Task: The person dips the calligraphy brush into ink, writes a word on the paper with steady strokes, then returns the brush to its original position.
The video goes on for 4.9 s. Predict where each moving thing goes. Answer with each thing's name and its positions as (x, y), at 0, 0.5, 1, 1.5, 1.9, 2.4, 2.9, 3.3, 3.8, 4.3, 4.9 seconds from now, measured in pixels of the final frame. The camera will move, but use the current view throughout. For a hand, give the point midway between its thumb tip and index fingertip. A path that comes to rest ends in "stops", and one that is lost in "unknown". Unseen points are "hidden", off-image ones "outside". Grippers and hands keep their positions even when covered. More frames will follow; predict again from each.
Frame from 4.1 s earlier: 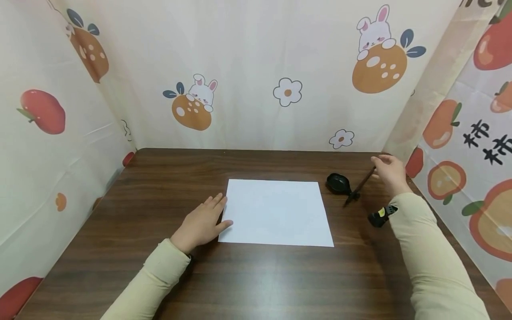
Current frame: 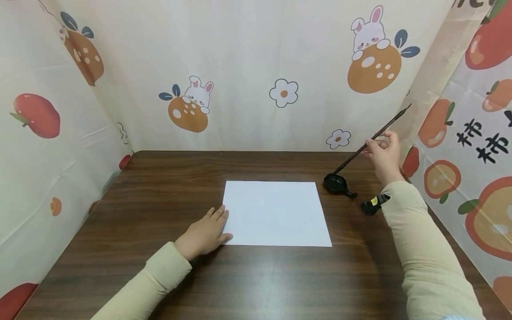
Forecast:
dark calligraphy brush: (370, 141) (366, 148) (368, 149) (367, 149) (367, 145) (370, 142) (371, 138) (355, 130) (325, 127) (298, 126) (269, 134)
right hand: (376, 136) (369, 144) (369, 147) (368, 145) (366, 141) (371, 135) (372, 131) (354, 126) (323, 122) (295, 125) (265, 134)

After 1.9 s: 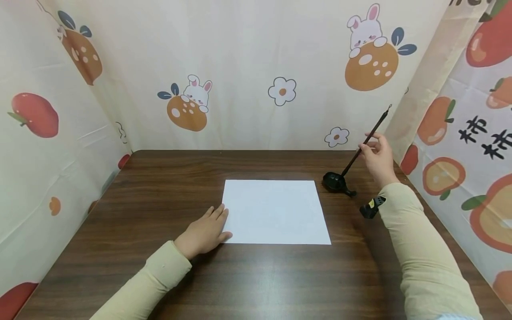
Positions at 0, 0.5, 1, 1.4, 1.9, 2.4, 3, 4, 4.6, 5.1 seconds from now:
dark calligraphy brush: (366, 142) (369, 139) (370, 135) (354, 128) (323, 124) (297, 124) (268, 132) (242, 154) (239, 159) (238, 162)
right hand: (365, 138) (369, 133) (370, 128) (352, 123) (322, 119) (294, 122) (264, 132) (238, 154) (235, 158) (234, 162)

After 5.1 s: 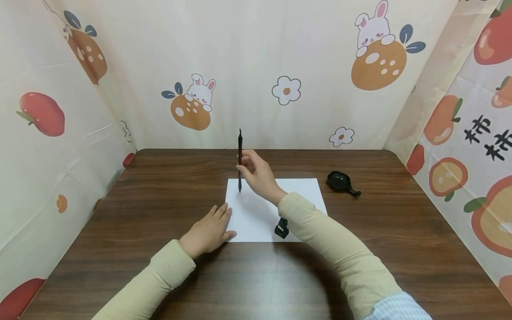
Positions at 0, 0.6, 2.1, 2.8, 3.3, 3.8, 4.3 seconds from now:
dark calligraphy brush: (240, 161) (238, 164) (235, 174) (246, 159) (247, 161) (249, 164) (250, 167)
right hand: (237, 162) (235, 165) (231, 175) (241, 161) (244, 162) (245, 166) (245, 168)

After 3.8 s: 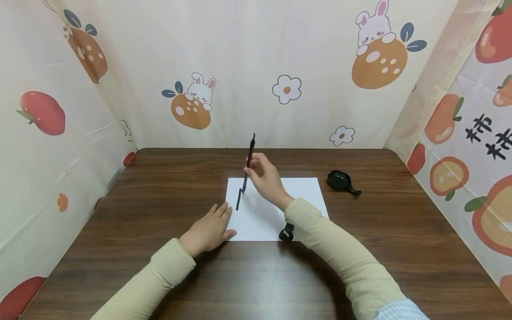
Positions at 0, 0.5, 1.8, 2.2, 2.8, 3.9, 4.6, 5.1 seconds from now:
dark calligraphy brush: (249, 164) (250, 166) (253, 165) (253, 164) (255, 162) (258, 156) (259, 153) (264, 150)
right hand: (245, 165) (245, 167) (249, 167) (249, 165) (251, 162) (254, 155) (256, 151) (261, 148)

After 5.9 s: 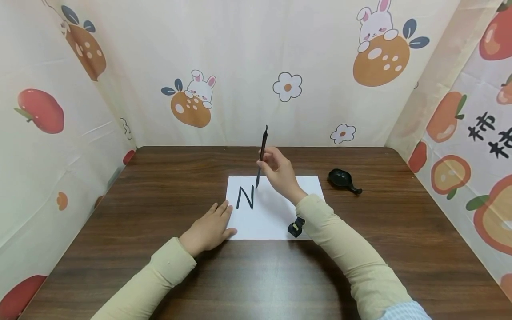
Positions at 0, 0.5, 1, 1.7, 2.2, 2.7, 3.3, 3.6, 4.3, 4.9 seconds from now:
dark calligraphy brush: (262, 157) (262, 159) (263, 161) (266, 166) (267, 166) (269, 164) (270, 162) (270, 160) stops
right hand: (259, 158) (259, 160) (260, 162) (263, 166) (264, 167) (266, 164) (266, 162) (267, 161) (268, 159) (270, 157)

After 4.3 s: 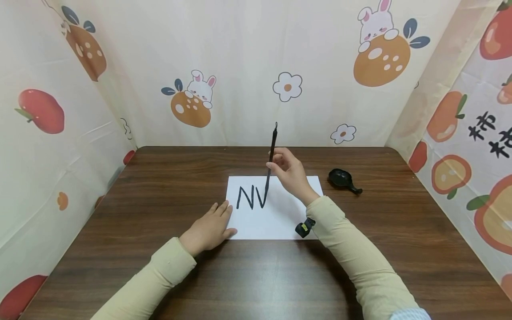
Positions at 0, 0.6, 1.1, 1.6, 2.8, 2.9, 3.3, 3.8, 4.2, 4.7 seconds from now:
dark calligraphy brush: (271, 159) (273, 158) (274, 156) (276, 155) (275, 160) (275, 161) (275, 164) (274, 168) (274, 170) (281, 161)
right hand: (268, 159) (270, 157) (271, 156) (273, 156) (273, 162) (272, 163) (272, 165) (272, 169) (271, 171) (277, 163)

